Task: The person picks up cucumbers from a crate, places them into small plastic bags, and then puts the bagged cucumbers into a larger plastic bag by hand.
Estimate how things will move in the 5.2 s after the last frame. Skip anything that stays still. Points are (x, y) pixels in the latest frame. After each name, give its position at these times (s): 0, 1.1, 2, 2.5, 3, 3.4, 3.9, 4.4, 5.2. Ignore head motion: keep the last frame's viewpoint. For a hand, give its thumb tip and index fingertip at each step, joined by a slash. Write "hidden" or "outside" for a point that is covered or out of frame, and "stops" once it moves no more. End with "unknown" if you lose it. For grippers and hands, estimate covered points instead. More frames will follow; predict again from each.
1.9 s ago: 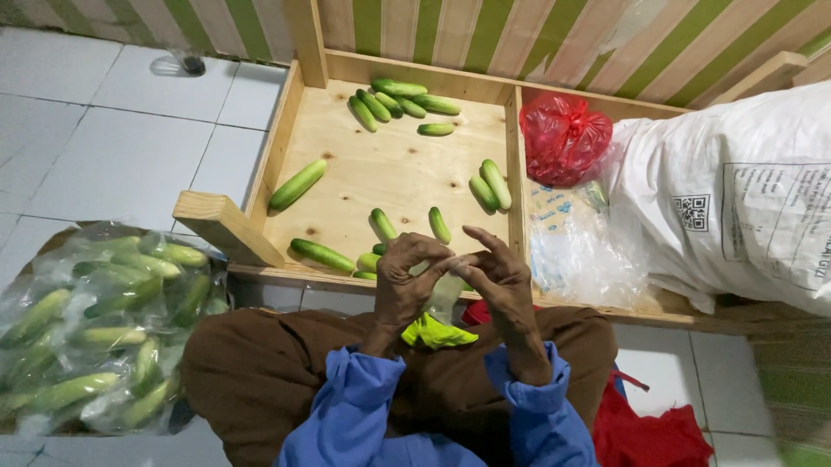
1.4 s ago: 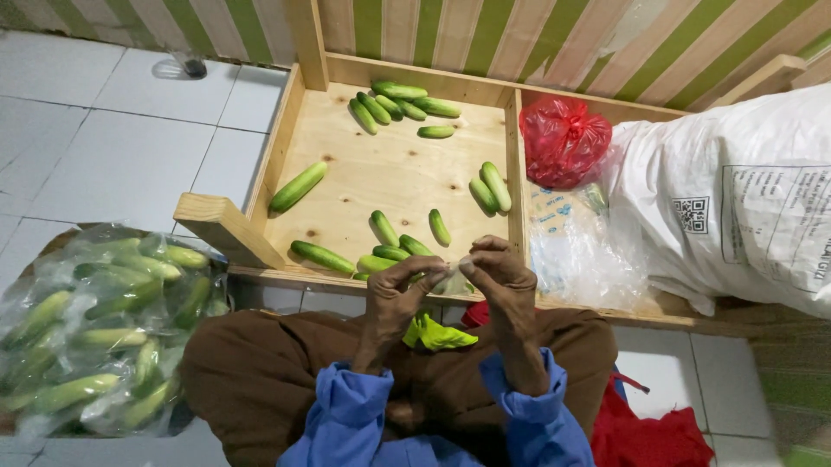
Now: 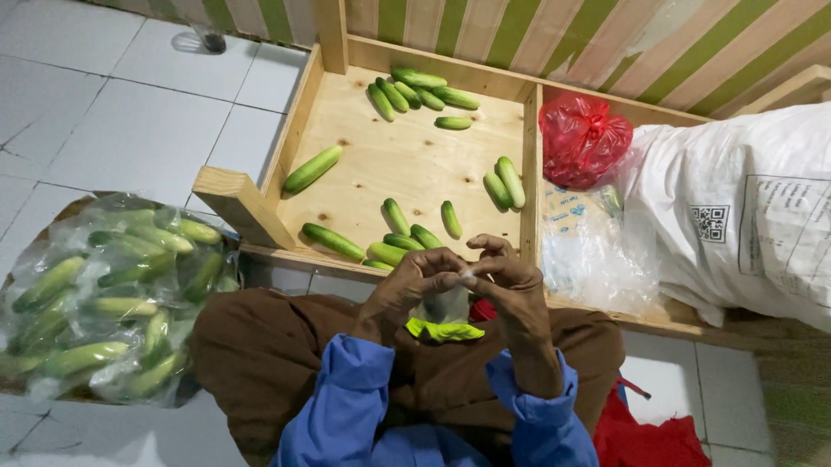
cucumber in a small clear bag: (444, 302) (462, 293) (466, 275) (462, 273) (478, 250) (460, 286) (453, 282) (450, 284) (461, 284)
left hand: (462, 275)/(465, 269) (494, 258)/(495, 262) (467, 290)/(473, 295) (463, 280)/(462, 280) (476, 269)/(475, 272) (459, 268)/(466, 264) (452, 271)/(454, 264) (451, 269)/(449, 261) (465, 275)/(461, 258)
right hand: (462, 281)/(465, 271) (498, 262)/(497, 255) (479, 310)/(480, 305) (473, 302)/(472, 298) (477, 276)/(478, 271) (465, 273)/(464, 268) (464, 265)/(464, 260) (458, 266)/(467, 255) (463, 270)/(467, 274)

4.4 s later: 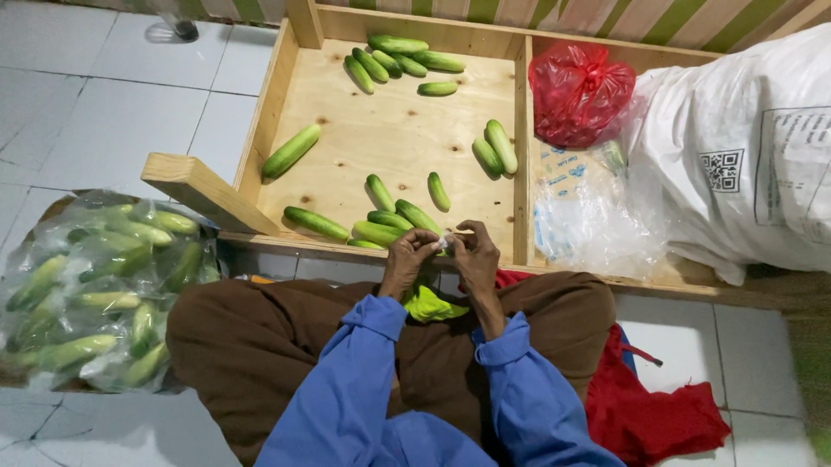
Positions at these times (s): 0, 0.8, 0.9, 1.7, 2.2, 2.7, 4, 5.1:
cucumber in a small clear bag: (439, 258) (450, 259) (453, 259) (451, 258) (454, 255) (456, 261) (415, 242) (162, 327)
left hand: (439, 243)/(437, 234) (453, 248)/(448, 230) (453, 249)/(449, 233) (447, 248)/(446, 244) (454, 252)/(452, 251) (442, 256)/(454, 242) (378, 246)/(388, 244) (141, 365)/(151, 363)
right hand: (446, 239)/(454, 227) (453, 243)/(458, 246) (453, 242)/(456, 249) (453, 246)/(454, 242) (454, 242)/(456, 255) (454, 249)/(452, 248) (420, 245)/(428, 222) (161, 317)/(149, 280)

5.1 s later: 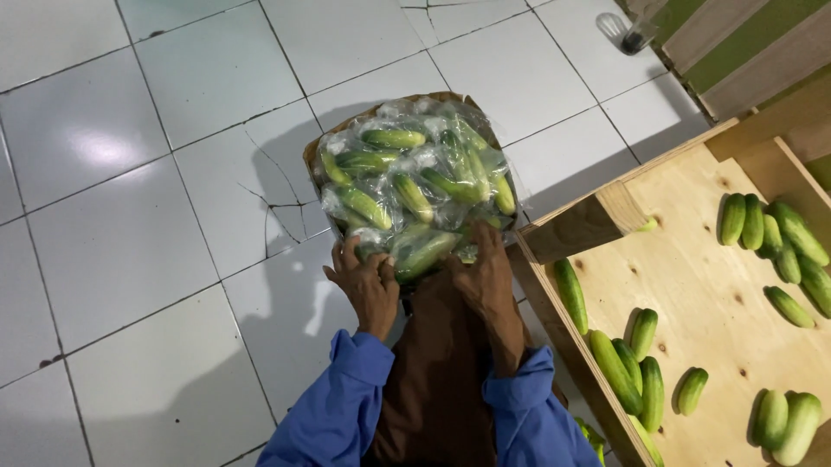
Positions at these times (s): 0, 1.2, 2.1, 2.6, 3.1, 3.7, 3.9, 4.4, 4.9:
green cucumber: (652, 393) (652, 393) (652, 393) (664, 405) (687, 414) (693, 412) (690, 400) (695, 381) (679, 366)
left hand: (386, 258)/(388, 261) (396, 263)/(401, 257) (650, 397)/(655, 398) (652, 400)/(670, 394) (661, 412)/(697, 409) (668, 410)/(690, 399) (675, 404)/(698, 388) (690, 397)/(702, 371) (689, 380)/(681, 346)
right hand: (445, 256)/(467, 222) (485, 247)/(492, 240) (668, 417)/(686, 410) (652, 417)/(663, 410) (692, 432)/(711, 424) (703, 436)/(728, 430) (714, 436)/(734, 437) (581, 435)/(604, 460) (602, 454)/(610, 443)

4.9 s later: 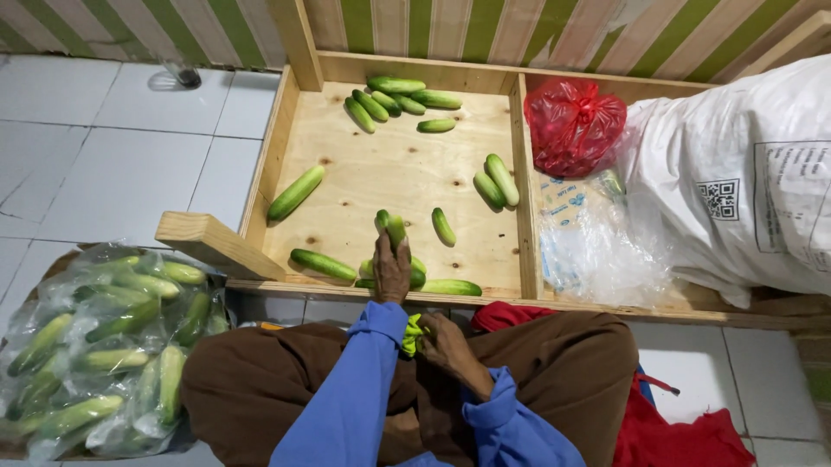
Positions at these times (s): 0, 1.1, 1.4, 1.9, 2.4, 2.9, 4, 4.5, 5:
green cucumber: (396, 237) (428, 277) (427, 276) (437, 282) (428, 277) (422, 273) (446, 282) (421, 269) (417, 271)
neon yellow-green cloth: (412, 335) (431, 281) (426, 302) (427, 287) (409, 300) (409, 305) (444, 269) (458, 314) (475, 232)
left hand: (403, 240)/(387, 225) (414, 276)/(422, 270) (416, 273)/(420, 265) (437, 277)/(449, 286) (440, 279)/(439, 270) (425, 274)/(431, 267) (438, 272)/(434, 259) (406, 254)/(436, 257) (405, 254)/(425, 259)
right hand: (419, 336)/(419, 323) (450, 290)/(442, 267) (435, 312)/(437, 282) (435, 307)/(444, 278) (436, 316)/(437, 299) (440, 320)/(441, 301) (459, 271)/(443, 287) (463, 288)/(456, 302) (480, 250)/(486, 234)

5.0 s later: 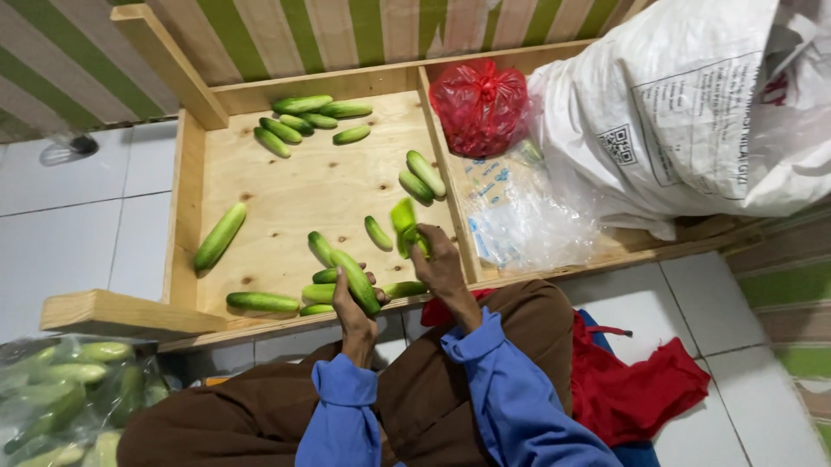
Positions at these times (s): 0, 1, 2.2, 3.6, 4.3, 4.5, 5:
green cucumber: (355, 282) (464, 240) (455, 248) (410, 241) (416, 239) (414, 242) (413, 245)
neon yellow-green cloth: (408, 228) (400, 266) stops
small clear plastic bag: hidden (513, 211) (487, 168) (372, 253) (341, 247) (341, 247) (362, 235)
left hand: (337, 268)/(361, 267) (468, 233)/(459, 227) (432, 219)/(454, 213) (372, 248)/(379, 245) (316, 253)/(329, 233) (320, 261)/(328, 230) (381, 256)/(377, 253)
right hand: (410, 246)/(413, 229) (490, 239)/(502, 224) (471, 209)/(460, 196) (406, 232)/(407, 230) (396, 235)/(400, 225) (390, 243)/(399, 235) (386, 248)/(398, 243)

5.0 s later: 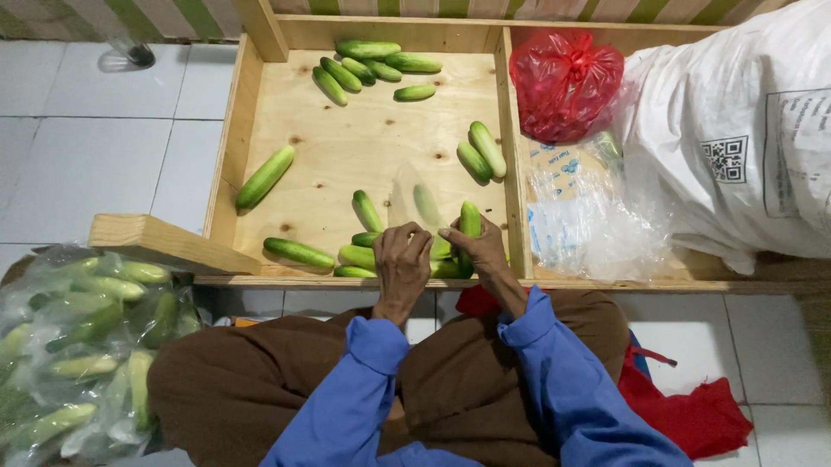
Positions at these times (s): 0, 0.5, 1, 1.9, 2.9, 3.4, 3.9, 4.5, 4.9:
green cucumber: (469, 235) (464, 236) (460, 235) (450, 239) (432, 261) (432, 262) (429, 252) (428, 254) (437, 245)
small clear plastic bag: (418, 214) (423, 208) (409, 213) (412, 201) (426, 230) (451, 235) (431, 234) (427, 245) (437, 232)
left hand: (434, 240)/(430, 236) (417, 239)/(419, 235) (419, 234)/(416, 230) (436, 222)/(439, 220) (419, 268)/(425, 252) (416, 259)/(418, 257) (412, 256)/(415, 255) (413, 247)/(416, 241) (427, 243)/(425, 220)
right hand: (440, 233)/(453, 229) (436, 238)/(447, 230) (442, 229)/(451, 220) (441, 250)/(462, 207) (441, 259)/(451, 262) (442, 251)/(450, 255) (446, 254)/(443, 243) (445, 247)/(440, 235) (457, 228)/(454, 215)

